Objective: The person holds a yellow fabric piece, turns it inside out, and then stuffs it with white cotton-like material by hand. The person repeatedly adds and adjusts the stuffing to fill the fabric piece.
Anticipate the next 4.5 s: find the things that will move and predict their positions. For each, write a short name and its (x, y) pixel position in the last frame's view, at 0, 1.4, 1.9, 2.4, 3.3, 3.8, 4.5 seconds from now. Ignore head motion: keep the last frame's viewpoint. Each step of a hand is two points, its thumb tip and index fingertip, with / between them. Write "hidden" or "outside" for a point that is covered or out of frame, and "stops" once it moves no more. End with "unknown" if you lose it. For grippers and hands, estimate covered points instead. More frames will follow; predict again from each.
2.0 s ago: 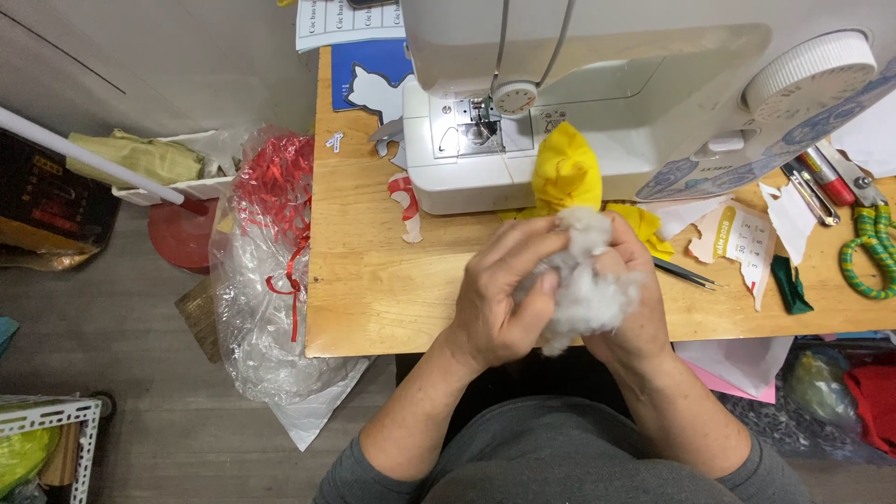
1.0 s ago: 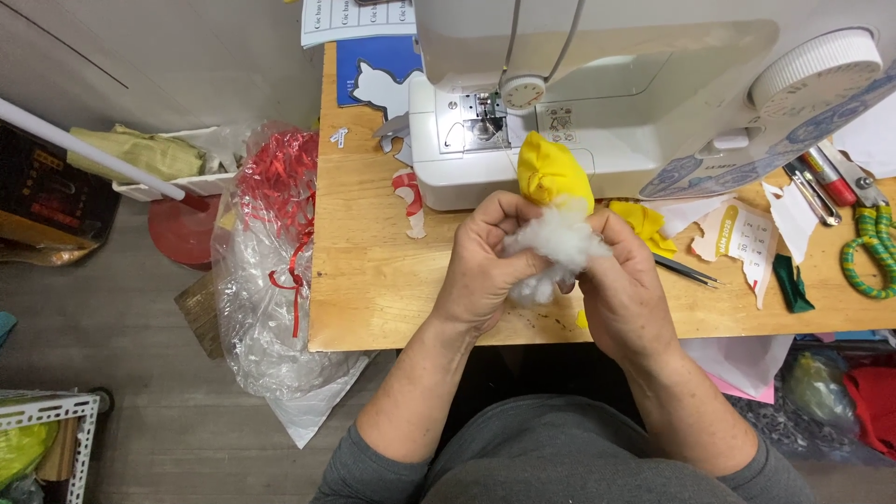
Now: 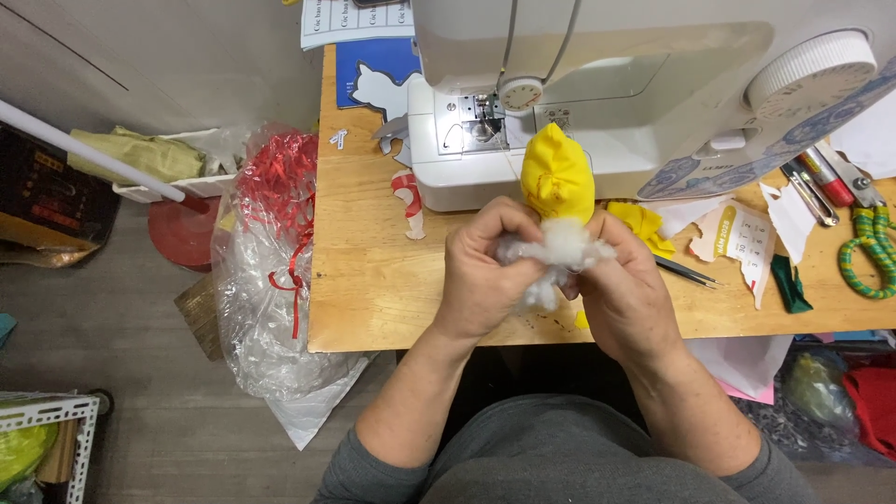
yellow sewn fabric piece: (557, 175) (549, 179) (559, 177) (549, 185) (554, 182) (541, 192) (551, 185)
white cotton stuffing clump: (559, 258) (552, 253) (557, 265) (554, 274) (555, 280) (544, 270) (535, 292)
left hand: (550, 261)/(537, 244) (541, 254)/(536, 226) (567, 260)/(557, 246) (566, 248)/(538, 235) (569, 260)/(565, 245) (555, 253)/(536, 239) (556, 254)/(561, 226)

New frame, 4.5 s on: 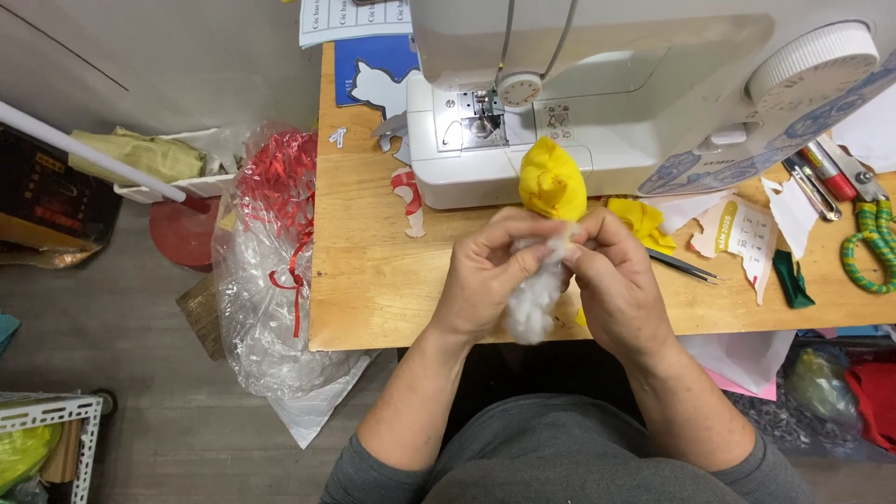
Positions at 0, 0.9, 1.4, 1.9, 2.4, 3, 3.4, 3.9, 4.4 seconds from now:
yellow sewn fabric piece: (552, 182) (544, 189) (555, 180) (548, 183) (552, 179) (567, 180) (563, 176) (573, 171) (566, 173)
white cotton stuffing clump: (536, 290) (528, 282) (542, 301) (547, 303) (553, 291) (562, 292) (550, 286) (556, 290) (544, 283)
left hand: (557, 251)/(562, 223) (537, 248)/(518, 239) (548, 258)/(546, 215) (550, 253)/(535, 234) (537, 238)/(549, 252) (540, 294)/(563, 267) (554, 252)/(551, 224) (544, 253)/(569, 256) (546, 252)/(555, 247)
right hand: (567, 250)/(570, 247) (555, 257)/(555, 260) (568, 252)/(572, 253) (574, 253)/(572, 255) (570, 255)/(572, 254) (570, 251)/(572, 251) (572, 257)/(572, 257) (581, 256)/(582, 256) (564, 257)/(563, 256)

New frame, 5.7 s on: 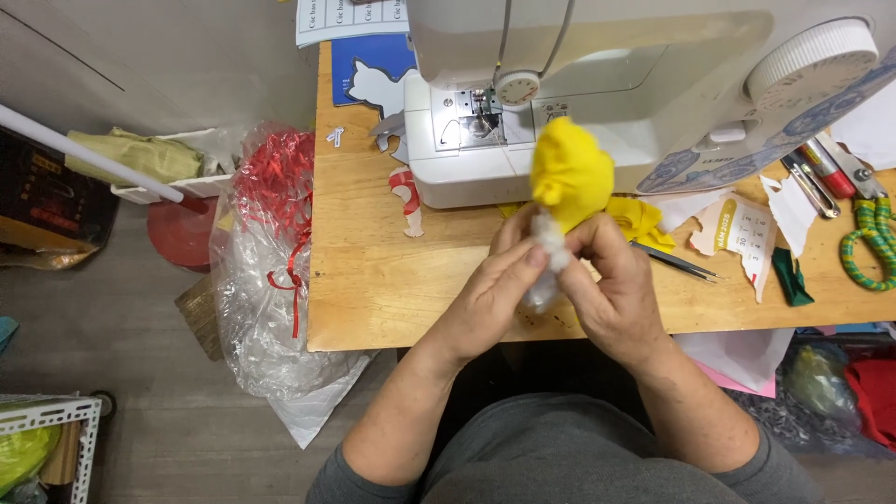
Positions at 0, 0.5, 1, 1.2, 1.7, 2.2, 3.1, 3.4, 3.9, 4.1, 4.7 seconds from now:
white cotton stuffing clump: (545, 263) (537, 275) (546, 265) (542, 251) (544, 257) (536, 264) (542, 279) (548, 297) (541, 284) (551, 286) (559, 271)
left hand: (539, 254)/(581, 228) (554, 255)/(548, 244) (540, 263)/(557, 250) (546, 282)/(565, 247) (541, 244)/(566, 255) (535, 248)/(541, 240) (532, 253)/(526, 231) (550, 264)/(532, 215) (530, 246)/(527, 235) (536, 243)/(544, 239) (545, 292)/(573, 245)
right hand: (555, 255)/(560, 259) (555, 266)/(556, 268) (566, 255)/(563, 257) (565, 254)/(565, 258) (553, 258)/(552, 263) (556, 259)/(557, 265) (574, 255)/(574, 254) (566, 259)/(567, 261) (558, 268)/(559, 270) (567, 260)/(567, 264) (575, 249)/(571, 251)

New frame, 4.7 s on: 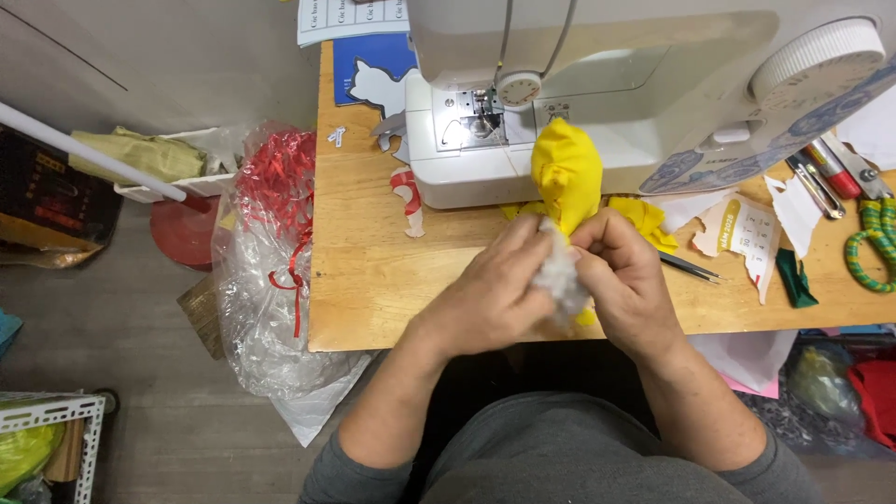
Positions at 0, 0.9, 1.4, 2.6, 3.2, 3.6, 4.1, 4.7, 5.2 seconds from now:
yellow sewn fabric piece: (566, 172) (585, 169) (558, 174) (549, 198) (571, 175) (550, 191) (557, 190) (563, 179) (563, 184)
white cotton stuffing clump: (559, 274) (545, 264) (535, 246) (515, 285) (539, 278) (540, 290) (531, 281) (541, 251) (530, 274)
left hand: (544, 295)/(573, 248) (546, 258)/(543, 245) (546, 258)/(552, 269) (523, 260)/(514, 233) (527, 263)/(536, 234) (546, 271)/(530, 239) (523, 252)/(511, 244) (541, 282)/(578, 251) (541, 264)/(536, 245)
right hand: (575, 252)/(571, 254) (568, 254)/(568, 256) (558, 265)/(562, 273) (540, 284)/(546, 292) (565, 260)/(568, 264) (558, 278)/(555, 275) (547, 279)/(553, 283) (555, 264)/(560, 270) (547, 272)/(552, 281)

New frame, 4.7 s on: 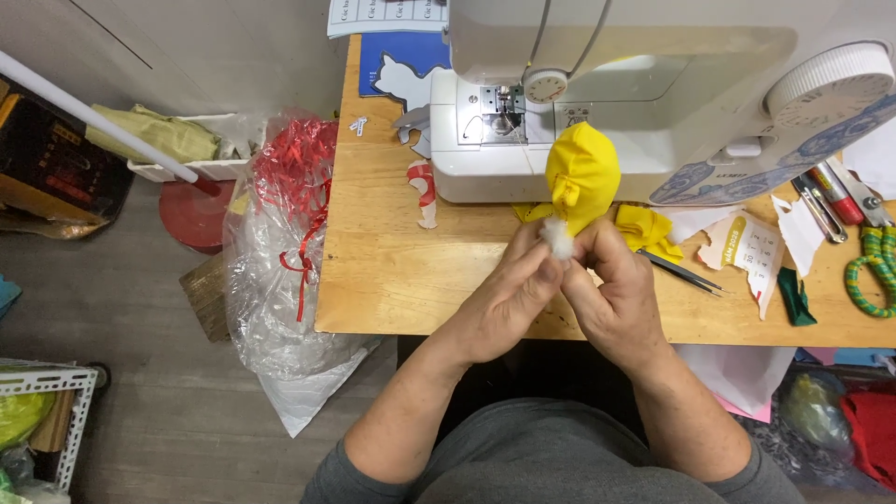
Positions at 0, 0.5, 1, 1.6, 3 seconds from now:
yellow sewn fabric piece: (582, 175) (581, 181) (578, 177) (563, 179) (572, 183)
white cotton stuffing clump: (557, 241) (543, 266) (555, 260) (527, 244) (549, 249)
left hand: (557, 268)/(592, 245) (554, 256)/(551, 238) (547, 280)/(580, 244) (537, 259)/(518, 211) (546, 265)/(551, 250)

